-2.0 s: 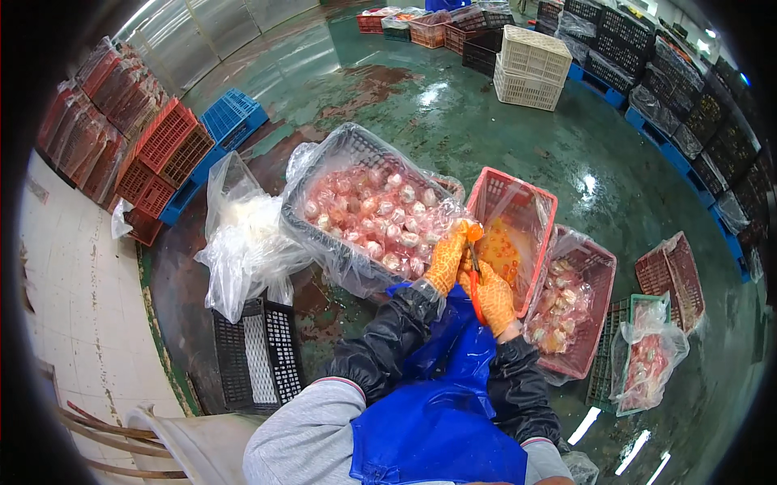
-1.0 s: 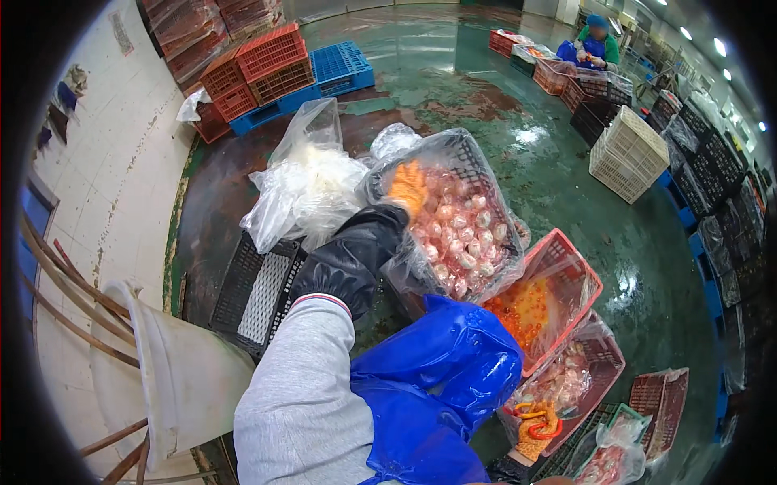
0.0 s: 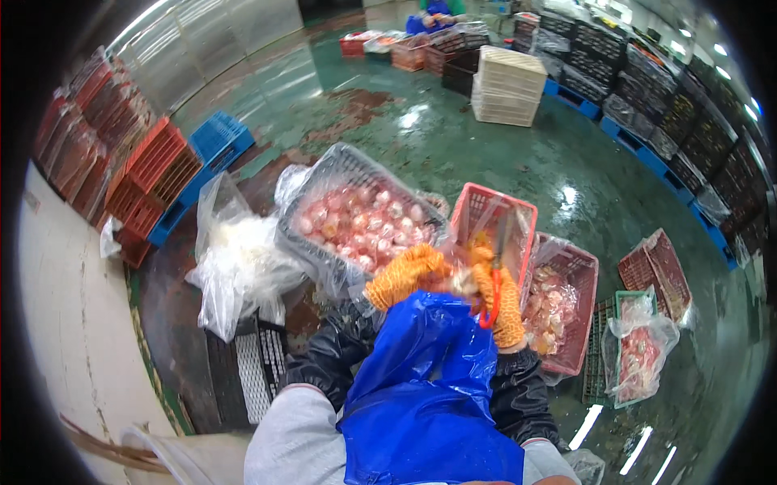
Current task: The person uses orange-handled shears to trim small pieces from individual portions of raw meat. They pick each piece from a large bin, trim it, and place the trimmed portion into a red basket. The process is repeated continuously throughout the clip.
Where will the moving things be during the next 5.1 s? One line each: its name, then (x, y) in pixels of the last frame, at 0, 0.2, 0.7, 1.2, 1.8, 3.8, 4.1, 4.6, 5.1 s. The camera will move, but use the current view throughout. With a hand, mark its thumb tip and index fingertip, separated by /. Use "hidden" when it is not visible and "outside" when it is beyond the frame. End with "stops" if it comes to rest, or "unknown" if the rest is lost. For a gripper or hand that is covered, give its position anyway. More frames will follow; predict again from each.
orange-handled shears: (497, 273) (502, 270) (491, 275) (462, 292) (468, 288) (512, 327) (499, 324) (505, 325) (494, 286)
plastic-wrapped meat portion: (460, 280) (470, 272) (457, 264) (454, 237) (448, 249) hidden hidden hidden hidden
plastic-wrapped meat portion: hidden hidden hidden hidden hidden hidden hidden (390, 246) (446, 279)
left hand: (436, 267)/(440, 266) (428, 246)/(446, 253) (444, 255)/(450, 264) (445, 242)/(445, 230) (444, 235)/(456, 246) (366, 236)/(359, 235) (374, 228)/(350, 231) (374, 252)/(379, 252) (426, 275)/(432, 273)
right hand: (478, 273)/(479, 262) (485, 268)/(490, 254) (481, 274)/(482, 259) (443, 296)/(451, 281) (475, 282)/(456, 297) (501, 325)/(500, 315) (490, 327)/(489, 317) (493, 325)/(502, 305) (478, 288)/(481, 269)

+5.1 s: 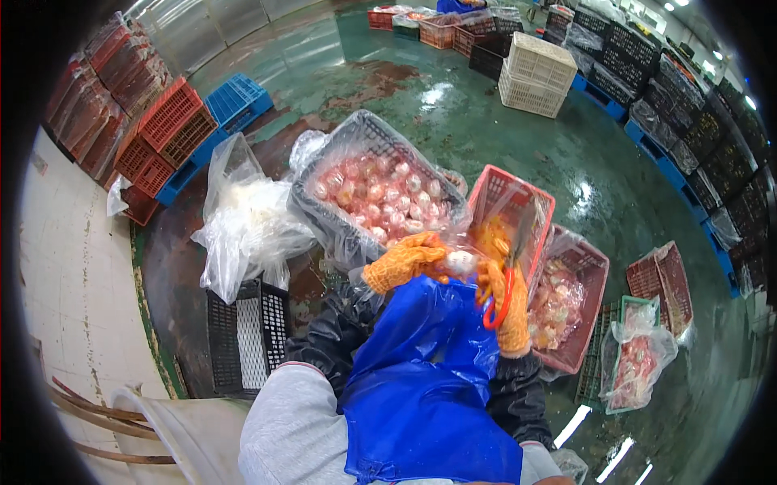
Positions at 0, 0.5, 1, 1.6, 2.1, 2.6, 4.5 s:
orange-handled shears: (507, 274) (489, 276) (479, 289) (471, 285) (481, 285) (480, 271) (510, 268)
plastic-wrapped meat portion: (460, 261) (470, 264) (448, 226) (470, 241) (460, 244) (468, 235) hidden
left hand: (440, 255)/(446, 253) (480, 275)/(477, 284) (430, 217)/(450, 239) (457, 236)/(462, 244) (454, 230)/(463, 239) (464, 224)/(466, 230) (474, 263)/(472, 260)
right hand: (492, 273)/(495, 254) (477, 282)/(480, 254) (466, 294)/(487, 270) (456, 290)/(467, 270) (487, 284)/(466, 287) (496, 258)/(465, 269) (497, 273)/(496, 265)

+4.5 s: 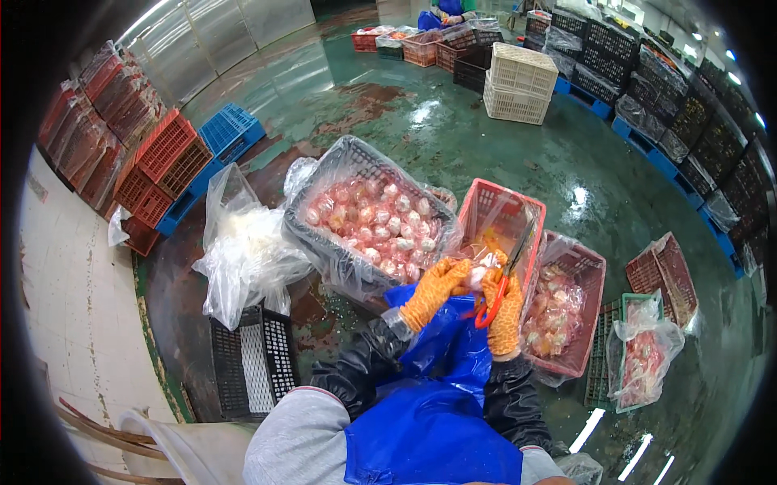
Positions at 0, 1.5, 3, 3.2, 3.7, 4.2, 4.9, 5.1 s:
orange-handled shears: (504, 276) (473, 295) (537, 332) (532, 326) (503, 301) (504, 281) (474, 308) (468, 305)
plastic-wrapped meat portion: (480, 275) (455, 260) hidden hidden hidden hidden hidden hidden
plastic-wrapped meat portion: hidden hidden hidden hidden (399, 233) (474, 263) (440, 251) (458, 262)
left hand: (468, 274)/(466, 272) (452, 244)/(458, 254) (362, 244)/(359, 235) (362, 235)/(359, 231) (389, 237)/(389, 228) (446, 263)/(453, 252) (425, 243)/(441, 256) (439, 253)/(447, 260)
right hand: (491, 282)/(490, 275) (477, 295)/(457, 297) (535, 331)/(532, 318) (534, 322)/(527, 311) (498, 295)/(505, 276) (485, 286)/(493, 270) (459, 313)/(473, 289) (450, 310)/(463, 289)

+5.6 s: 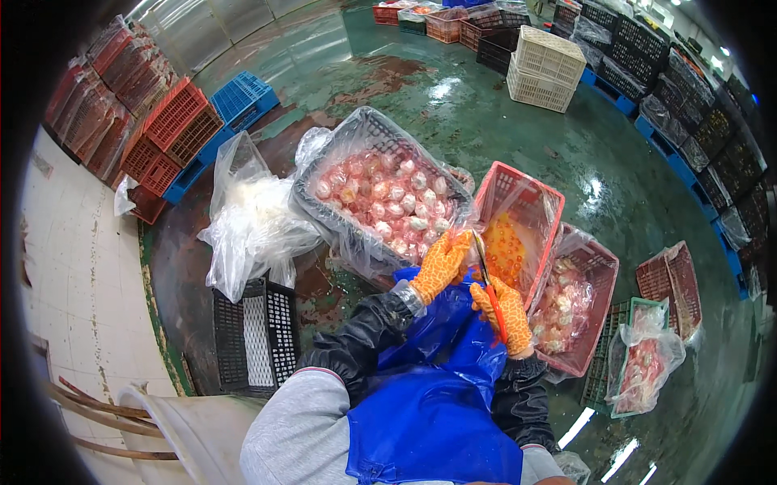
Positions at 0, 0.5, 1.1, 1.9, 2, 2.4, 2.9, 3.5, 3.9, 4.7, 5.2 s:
orange-handled shears: (488, 285) (487, 276) (535, 301) (533, 318) (526, 303) (516, 275) (504, 291) (485, 291) (487, 294) (541, 303) (549, 318)
plastic-wrapped meat portion: (466, 241) (473, 231) (547, 254) hidden hidden hidden hidden hidden hidden hidden hidden
plastic-wrapped meat portion: hidden hidden hidden (435, 222) (456, 235) (487, 274) (468, 243) (479, 247) (467, 248) hidden hidden
left hand: (467, 240)/(472, 243) (472, 232)/(466, 233) (446, 240)/(427, 215) (427, 232)/(423, 228) (440, 246)/(440, 239) (457, 251)/(467, 257) (457, 234)/(463, 242) (467, 240)/(472, 238) (466, 235)/(473, 244) (423, 216)/(404, 194) (391, 196)/(388, 195)
right hand: (474, 289)/(476, 280) (504, 260)/(474, 274) (531, 293)/(525, 279) (533, 309)/(526, 299) (530, 291)/(517, 282) (497, 273)/(501, 259) (491, 282)/(499, 267) (467, 289)/(475, 279) (502, 281)/(466, 289) (534, 305)/(533, 291) (547, 316)/(544, 303)

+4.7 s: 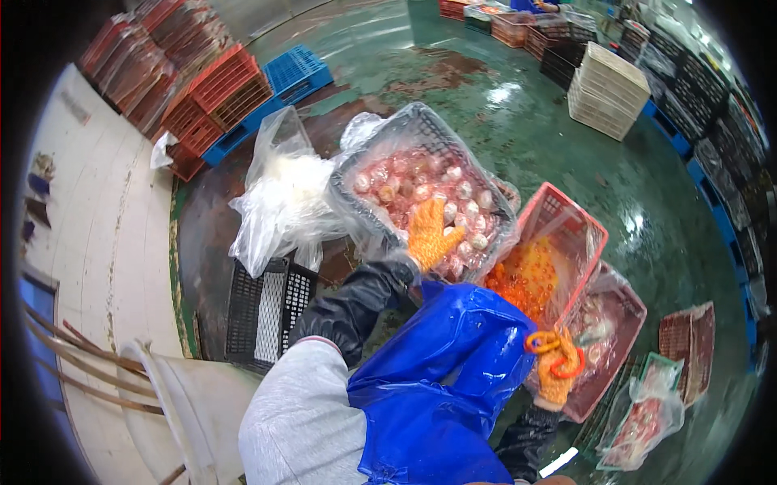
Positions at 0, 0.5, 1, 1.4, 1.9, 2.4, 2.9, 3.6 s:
orange-handled shears: (561, 343) (566, 360) (531, 315) (524, 321) (533, 315) (516, 337) (501, 333) (503, 327)
plastic-wrapped meat portion: hidden hidden (476, 248) (503, 279) (513, 305) (500, 270) (502, 275) (492, 272)
left hand: (461, 229)/(446, 201) (432, 200)/(429, 198) (449, 223)/(464, 232) (482, 255)/(501, 255) (516, 302)/(519, 308) (482, 255)/(489, 268) (492, 269)/(495, 268) (495, 267)/(495, 273)
right hand: (554, 343)/(557, 329) (564, 357)/(564, 343) (531, 315)/(529, 302) (521, 316)/(534, 298) (522, 312)/(543, 295) (497, 334)/(514, 316) (484, 330)/(494, 314) (491, 326)/(488, 323)

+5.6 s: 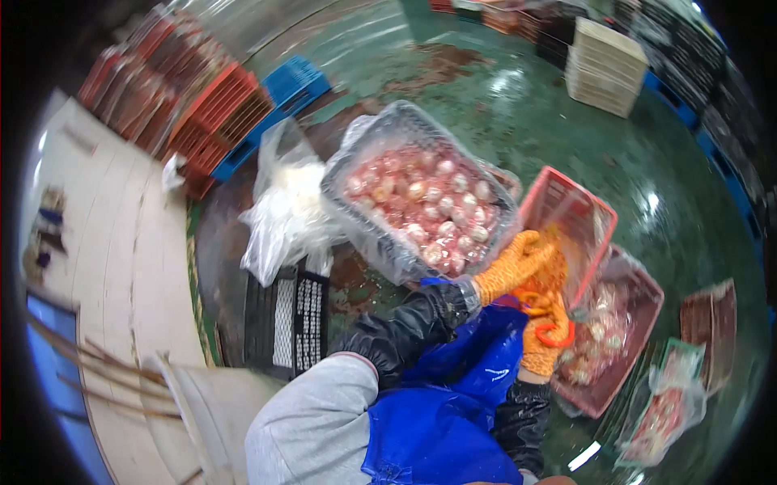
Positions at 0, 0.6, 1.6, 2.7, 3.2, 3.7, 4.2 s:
orange-handled shears: (552, 325) (570, 336) (576, 338) (564, 332) (559, 342) (550, 317) (545, 321)
gray plastic-lined crate: (418, 196) (418, 196) (413, 209) (410, 206) (407, 209) (410, 198) (410, 198)
plastic-wrapped meat portion: hidden hidden hidden hidden hidden (491, 244) (515, 315)
left hand: (543, 252)/(539, 242) (408, 188)/(398, 176) (436, 177)/(433, 172) (443, 212)/(432, 196) (434, 186)/(435, 180) (461, 240)/(472, 231) (507, 307)/(520, 295)
right hand: (546, 310)/(553, 292) (564, 328)/(575, 314) (569, 325)/(585, 312) (560, 317)/(573, 304) (553, 328)/(565, 313) (526, 314)/(537, 298) (527, 323)/(526, 308)

